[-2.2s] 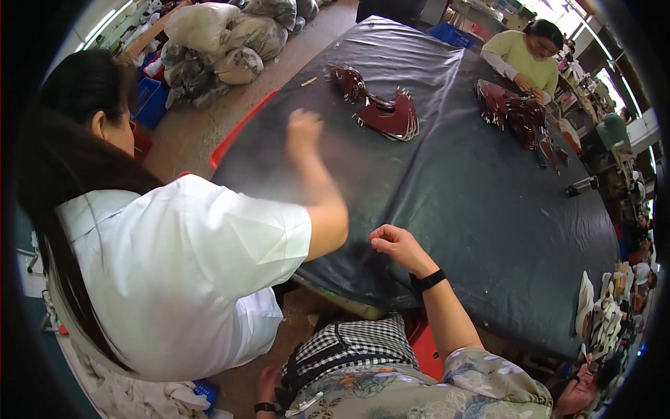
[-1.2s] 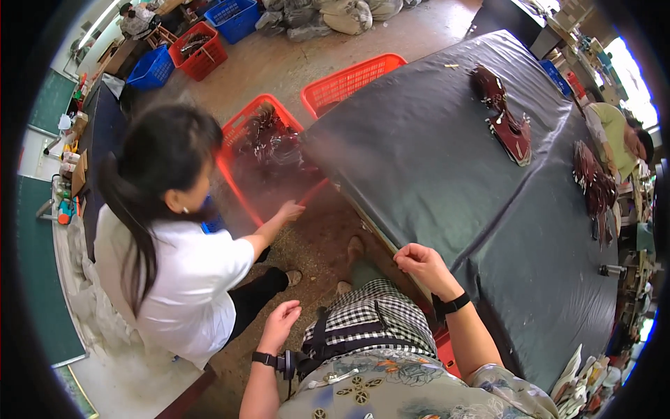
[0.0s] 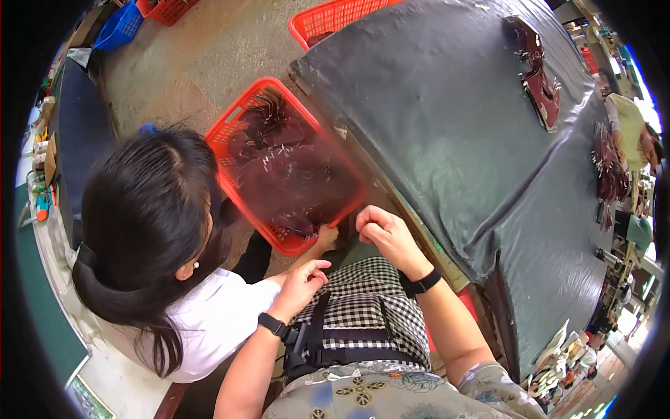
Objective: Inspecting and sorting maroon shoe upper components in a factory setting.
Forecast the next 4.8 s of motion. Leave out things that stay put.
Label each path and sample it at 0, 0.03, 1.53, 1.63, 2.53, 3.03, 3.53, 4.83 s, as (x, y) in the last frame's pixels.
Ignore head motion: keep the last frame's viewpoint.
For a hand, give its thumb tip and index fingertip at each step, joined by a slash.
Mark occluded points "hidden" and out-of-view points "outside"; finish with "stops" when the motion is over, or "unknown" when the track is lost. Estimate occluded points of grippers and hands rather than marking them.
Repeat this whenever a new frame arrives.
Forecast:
stack of maroon shoe uppers: (291, 180) (291, 180) (295, 175) (294, 176) (295, 175) (271, 190) (261, 199) (505, 324)
left hand: (322, 281)/(328, 266) (322, 280)/(328, 266) (304, 208)/(298, 178) (302, 206)/(302, 182) (298, 206)/(303, 189) (262, 220)/(253, 195) (262, 226)/(247, 206) (425, 332)/(446, 269)
right hand: (367, 230)/(362, 231) (363, 228)/(358, 228) (337, 173)/(338, 170) (339, 179)/(339, 174) (327, 186)/(321, 177) (320, 191)/(317, 185) (285, 214)/(281, 196) (424, 376)/(492, 374)

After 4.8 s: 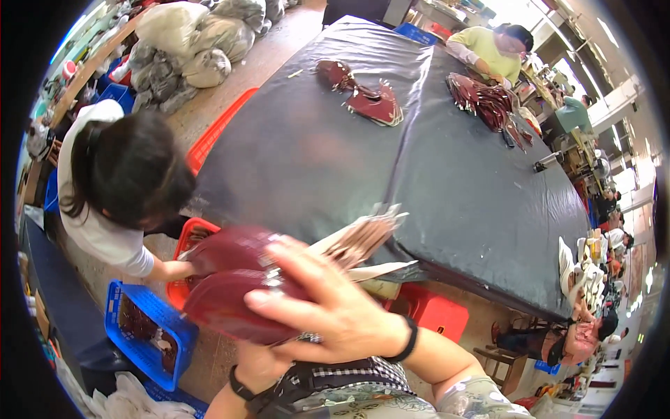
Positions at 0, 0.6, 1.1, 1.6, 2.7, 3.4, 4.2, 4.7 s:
stack of maroon shoe uppers: (283, 274) (379, 184) (371, 184) (360, 197) (409, 204) stops
maroon shoe upper: hidden hidden hidden hidden hidden (384, 201) (348, 207) (311, 210)
left hand: (253, 305)/(266, 270) (335, 197)/(343, 191) (329, 178)/(336, 174) (328, 183)/(323, 181) (376, 206)/(370, 203) (381, 204)/(380, 200) (364, 208)/(341, 178) (322, 215)/(307, 186)
right hand: (287, 343)/(250, 296) (352, 203)/(334, 168) (344, 187)/(336, 156) (358, 213)/(350, 191) (386, 212)/(383, 172) (399, 218)/(398, 171) (366, 226)/(370, 181) (326, 221)/(328, 185)

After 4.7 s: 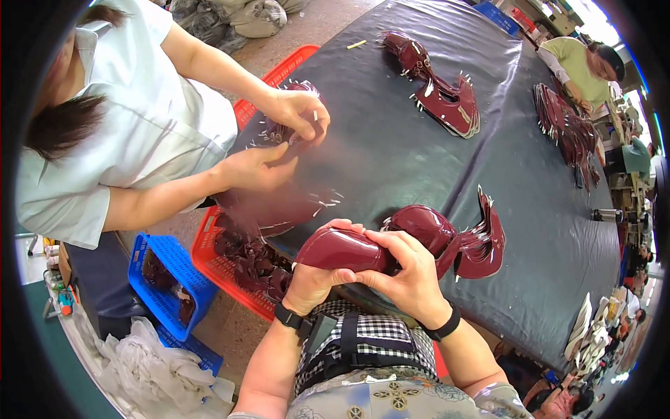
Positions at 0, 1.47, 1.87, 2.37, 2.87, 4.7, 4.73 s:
maroon shoe upper: (345, 251) (335, 223) (336, 185) (337, 151) stops
left hand: (354, 278)/(347, 221) (292, 215)/(330, 219) (329, 234)/(352, 215) (294, 242)/(296, 233) (318, 262)/(320, 247) (312, 269)/(318, 256) (313, 269)/(318, 256)
right hand: (359, 275)/(371, 232) (337, 250)/(351, 210) (344, 222)/(358, 168) (392, 243)/(404, 205) (385, 262)/(386, 242) (369, 241)/(364, 232) (370, 240)/(365, 231)

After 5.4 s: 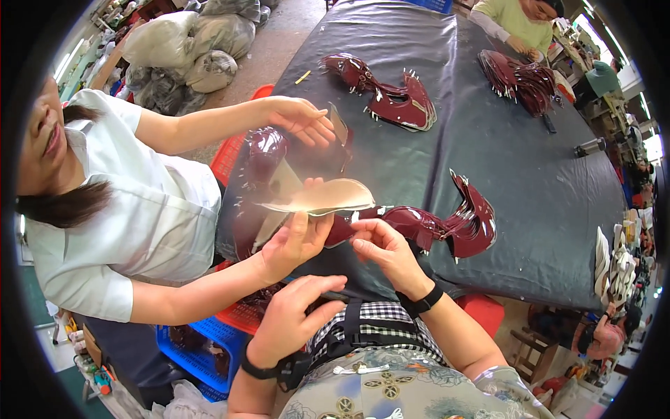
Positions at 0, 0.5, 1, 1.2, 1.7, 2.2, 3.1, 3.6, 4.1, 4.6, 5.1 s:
maroon shoe upper: (325, 197) (325, 194) (334, 202) (335, 189) (334, 197) (323, 218) (316, 223) (318, 227) (330, 222) (543, 77) (543, 100)
maroon shoe upper: (340, 152) (340, 152) (340, 152) (340, 152) (340, 152) (340, 152) (340, 152) (340, 152) (340, 152) (342, 145) (349, 139)
left hand: (339, 307)/(341, 277) (334, 229)/(334, 168) (356, 204)/(369, 195) (353, 158)/(358, 141) (310, 186)/(303, 169) (307, 229)/(296, 186) (295, 218)/(291, 213) (296, 222)/(293, 217) (311, 213)/(307, 197) (343, 168)/(334, 165) (358, 130)/(358, 130)
right hand: (357, 242)/(351, 230) (344, 234)/(346, 195) (349, 223)/(343, 202) (360, 211)/(356, 187) (339, 217)/(359, 181) (337, 235)/(343, 207) (323, 232)/(334, 222) (323, 237)/(335, 230) (333, 242)/(343, 215) (566, 71)/(536, 70) (558, 100)/(541, 99)

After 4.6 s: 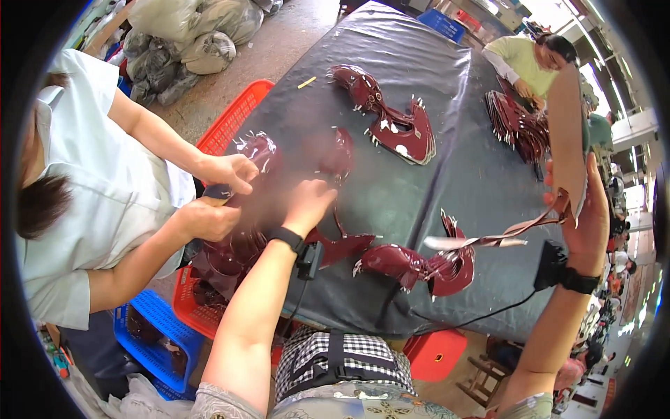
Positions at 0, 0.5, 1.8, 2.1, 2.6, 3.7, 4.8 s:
maroon shoe upper: (567, 157) (549, 163) (359, 164) (408, 187) (370, 210) (363, 201) (367, 206)
maroon shoe upper: (337, 168) (347, 163) (365, 195) (391, 221) (379, 220) (365, 207) (366, 210)
maroon shoe upper: (218, 195) (218, 195) (218, 195) (218, 195) (357, 183) (361, 192) (362, 201)
left hand: (335, 193)/(324, 186) (359, 157)/(358, 156) (340, 174)/(327, 174) (352, 164)/(344, 164) (330, 159)/(337, 154) (316, 201)/(317, 197) (290, 192)/(297, 202)
right hand: (591, 160)/(562, 148) (563, 166)/(547, 160) (385, 177)/(389, 161) (442, 179)/(443, 170) (418, 219)/(422, 226) (414, 180)/(413, 160) (409, 208)/(405, 186)

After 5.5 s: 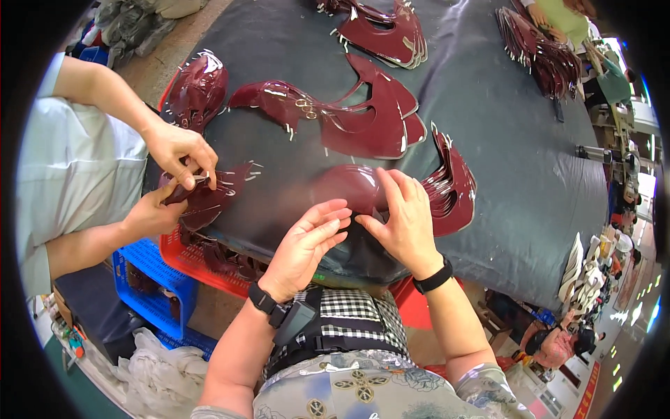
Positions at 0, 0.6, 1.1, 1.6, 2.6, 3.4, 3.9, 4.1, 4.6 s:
maroon shoe upper: (354, 189) (490, 269) (310, 245) (284, 247) (270, 229) (271, 216) (273, 211) (275, 209) (277, 204)
left hand: (333, 222)/(341, 205) (354, 313)/(363, 270) (309, 260)/(309, 222) (269, 282)/(261, 206) (256, 248)/(251, 195) (249, 213)/(248, 196) (251, 203)/(247, 201) (253, 201)/(251, 200) (258, 197)/(260, 179)
right hand: (366, 219)/(383, 169) (460, 313)/(506, 236) (329, 282)/(349, 219) (303, 285)/(322, 225) (284, 266)/(307, 212) (278, 238)/(297, 215) (280, 231)/(305, 224) (282, 229)/(306, 225) (281, 233)/(307, 201)

